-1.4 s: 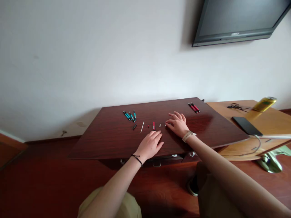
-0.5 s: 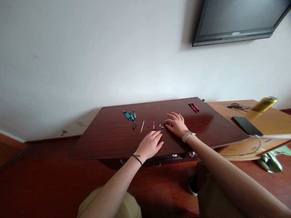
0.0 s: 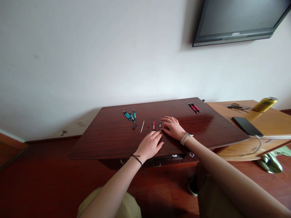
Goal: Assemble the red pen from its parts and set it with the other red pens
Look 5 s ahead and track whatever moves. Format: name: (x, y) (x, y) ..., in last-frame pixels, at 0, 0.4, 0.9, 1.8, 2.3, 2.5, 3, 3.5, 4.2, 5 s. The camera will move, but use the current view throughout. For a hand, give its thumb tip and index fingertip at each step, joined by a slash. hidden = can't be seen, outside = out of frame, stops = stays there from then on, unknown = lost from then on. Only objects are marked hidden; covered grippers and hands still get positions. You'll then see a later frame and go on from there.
small silver pen tip: (160, 125) (160, 125) (160, 125) (160, 125) (160, 125) (160, 125) (160, 125) hidden hidden (171, 124)
right hand: (163, 129)/(163, 129) (162, 129)/(162, 129) (162, 130)/(161, 130) (162, 130)/(162, 130) (162, 130)/(162, 130) (162, 130)/(161, 130) (162, 131)/(161, 131) (165, 129)/(160, 128) (162, 125)/(162, 126) (177, 117)/(171, 116)

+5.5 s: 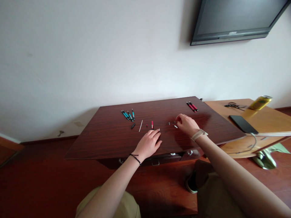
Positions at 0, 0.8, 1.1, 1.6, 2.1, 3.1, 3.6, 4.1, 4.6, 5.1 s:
small white pen insert: (176, 127) hidden hidden (160, 129) (160, 128) (160, 129) stops
right hand: (179, 122)/(177, 121) (171, 126)/(171, 127) (165, 126)/(165, 126) (162, 127)/(159, 126) (162, 128)/(158, 121) (162, 128)/(159, 127) (164, 128)/(161, 128) stops

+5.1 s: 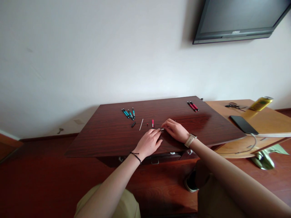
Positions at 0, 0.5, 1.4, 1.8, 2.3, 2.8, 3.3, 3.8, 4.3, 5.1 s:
small white pen insert: (162, 129) (163, 128) hidden hidden (166, 124) (166, 125) (165, 124) (163, 124) stops
left hand: (162, 140)/(163, 133) (162, 133)/(162, 131) (162, 128)/(163, 130) (163, 127)/(164, 127) (164, 127)/(165, 127) (165, 127)/(165, 128) (163, 129)/(164, 125) (160, 131)/(160, 130) (155, 136)/(157, 134) (155, 138)/(158, 138)
right hand: (166, 127)/(162, 128) (166, 129)/(164, 128) (166, 128)/(165, 127) (166, 128)/(164, 128) (167, 124)/(166, 123) (168, 126)/(166, 120) (166, 128)/(165, 124) (161, 130)/(162, 132) (161, 127)/(161, 127) (162, 127)/(162, 127)

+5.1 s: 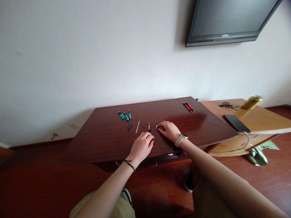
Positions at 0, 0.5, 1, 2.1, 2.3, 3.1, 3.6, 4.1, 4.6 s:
red pen barrel: (149, 125) (149, 125) (148, 125) (164, 118) (162, 118) (158, 120) (157, 122) stops
left hand: (152, 141)/(154, 141) (152, 132)/(148, 131) (150, 130)/(147, 131) (162, 140)/(160, 141) (163, 142)/(161, 142) stops
right hand: (159, 129)/(158, 128) (162, 131)/(160, 129) (162, 131)/(161, 129) (162, 122)/(160, 120) (160, 120)/(159, 118) (158, 123)/(156, 120) (157, 125)/(156, 123) stops

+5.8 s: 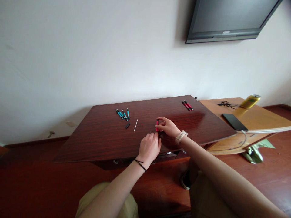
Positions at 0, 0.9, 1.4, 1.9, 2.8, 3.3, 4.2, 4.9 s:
red pen barrel: (157, 125) (160, 122) (159, 122) (160, 121) (154, 124) (155, 123) (154, 124) (150, 120)
left hand: (159, 139)/(158, 137) (159, 139)/(158, 136) (159, 139)/(158, 136) (159, 139)/(158, 135) (155, 136)/(154, 135) (155, 136)/(155, 135) (154, 136)/(154, 136) (144, 137)/(145, 137)
right hand: (155, 126)/(156, 120) (160, 120)/(159, 118) (160, 119)/(160, 118) (161, 119)/(161, 116) (154, 126)/(154, 117) (154, 126)/(155, 117) (154, 128)/(154, 125) (150, 125)/(151, 120)

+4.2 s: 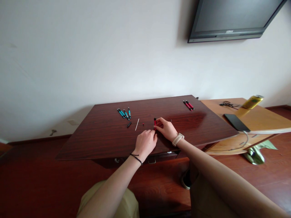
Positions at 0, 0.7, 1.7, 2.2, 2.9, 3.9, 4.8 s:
small silver pen tip: hidden hidden (166, 122) (166, 122) (166, 122) (166, 123) (189, 131)
left hand: (155, 135)/(155, 135) (146, 136)/(146, 136) (130, 130)/(128, 132) (131, 130)/(131, 125) (129, 130)/(130, 129) (130, 128)/(133, 126) (130, 129)/(133, 127)
right hand: (155, 127)/(156, 124) (152, 124)/(152, 119) (168, 135)/(163, 131) (169, 136)/(163, 135) (167, 135)/(162, 134) (168, 123)/(165, 121) (186, 110)/(184, 110)

